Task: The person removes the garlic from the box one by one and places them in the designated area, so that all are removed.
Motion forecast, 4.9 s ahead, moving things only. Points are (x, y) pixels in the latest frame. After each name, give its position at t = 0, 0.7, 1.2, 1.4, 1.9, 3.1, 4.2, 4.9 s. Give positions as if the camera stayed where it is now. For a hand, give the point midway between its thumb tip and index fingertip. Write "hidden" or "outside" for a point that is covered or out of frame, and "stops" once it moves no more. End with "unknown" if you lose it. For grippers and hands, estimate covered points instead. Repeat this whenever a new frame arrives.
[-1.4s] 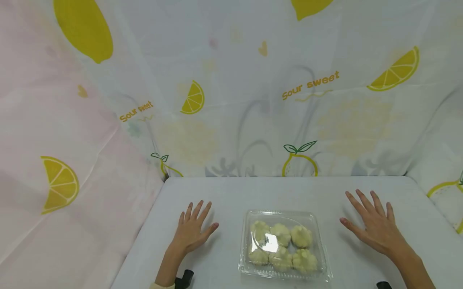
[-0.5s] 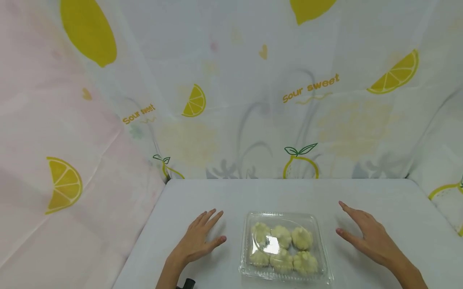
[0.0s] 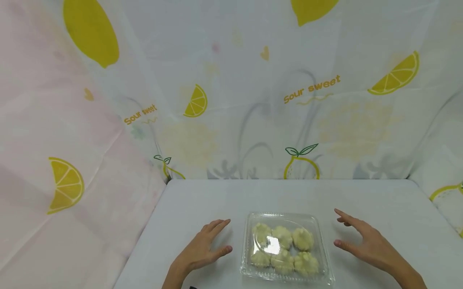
clear plastic box's hinged lid: (285, 245) (285, 245) (285, 245) (285, 245) (285, 245) (285, 244) (285, 243) (286, 232)
left hand: (226, 234) (234, 249) (236, 257) (237, 259) (238, 261) (239, 261) (240, 261) (244, 250)
right hand: (332, 224) (323, 238) (321, 244) (321, 247) unknown

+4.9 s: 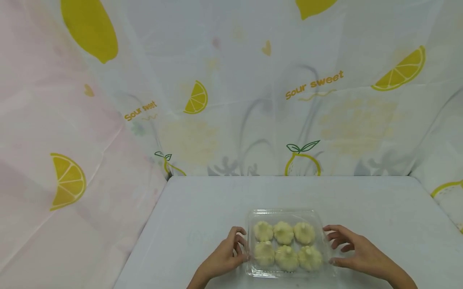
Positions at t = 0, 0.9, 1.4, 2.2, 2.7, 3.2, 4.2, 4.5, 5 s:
clear plastic box's hinged lid: (287, 229) (288, 205) (284, 192) (281, 187) (281, 189) (280, 194) stops
left hand: (245, 246) (243, 215) (243, 203) (244, 200) (245, 201) (245, 204) (241, 213) (242, 221) (243, 233)

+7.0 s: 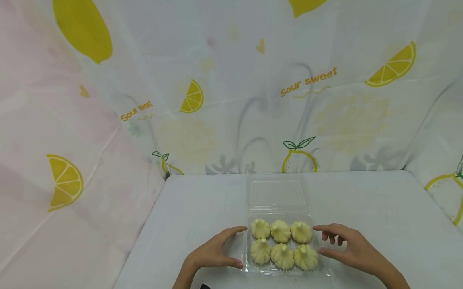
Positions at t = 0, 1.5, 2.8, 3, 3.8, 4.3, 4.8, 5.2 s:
white garlic bulb: (305, 258) (305, 258) (306, 257) (306, 257) (309, 249) (317, 238) (328, 223) (333, 216)
right hand: (313, 242) (301, 254) (302, 249) (302, 249) (308, 239) (317, 230) (332, 216) (336, 209)

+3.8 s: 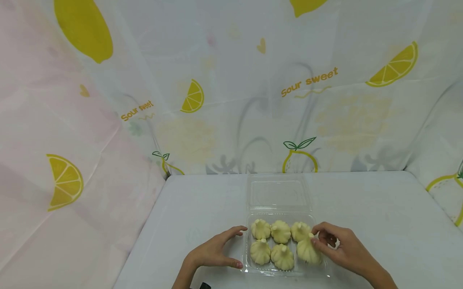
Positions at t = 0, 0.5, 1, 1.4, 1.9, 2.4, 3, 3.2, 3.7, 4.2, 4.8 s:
white garlic bulb: (310, 250) (317, 238) (328, 224) (333, 216) (332, 216) (328, 218) stops
right hand: (309, 240) (317, 230) (333, 217) (336, 209) (333, 209) (329, 212) (327, 212) (326, 213) (318, 219) (307, 230) (298, 238)

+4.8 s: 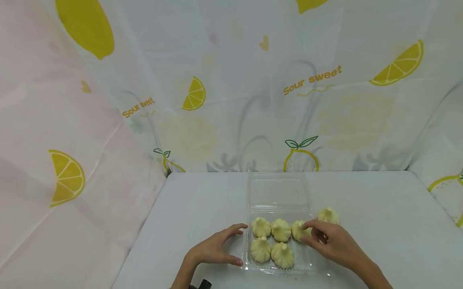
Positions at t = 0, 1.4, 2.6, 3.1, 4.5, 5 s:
white garlic bulb: (282, 255) (282, 255) (288, 250) (296, 241) (335, 212) (346, 210)
right hand: (298, 237) (280, 252) (286, 247) (297, 238) (342, 211) (351, 206)

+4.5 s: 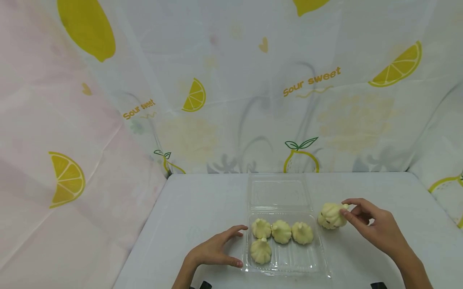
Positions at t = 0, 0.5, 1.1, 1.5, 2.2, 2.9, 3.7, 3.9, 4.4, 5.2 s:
white garlic bulb: (335, 214) (346, 211) (350, 213) (352, 216) stops
right hand: (341, 212) (351, 207) (354, 208) (354, 210) (350, 211) (345, 211) (319, 221) (312, 224) (300, 229) (283, 234)

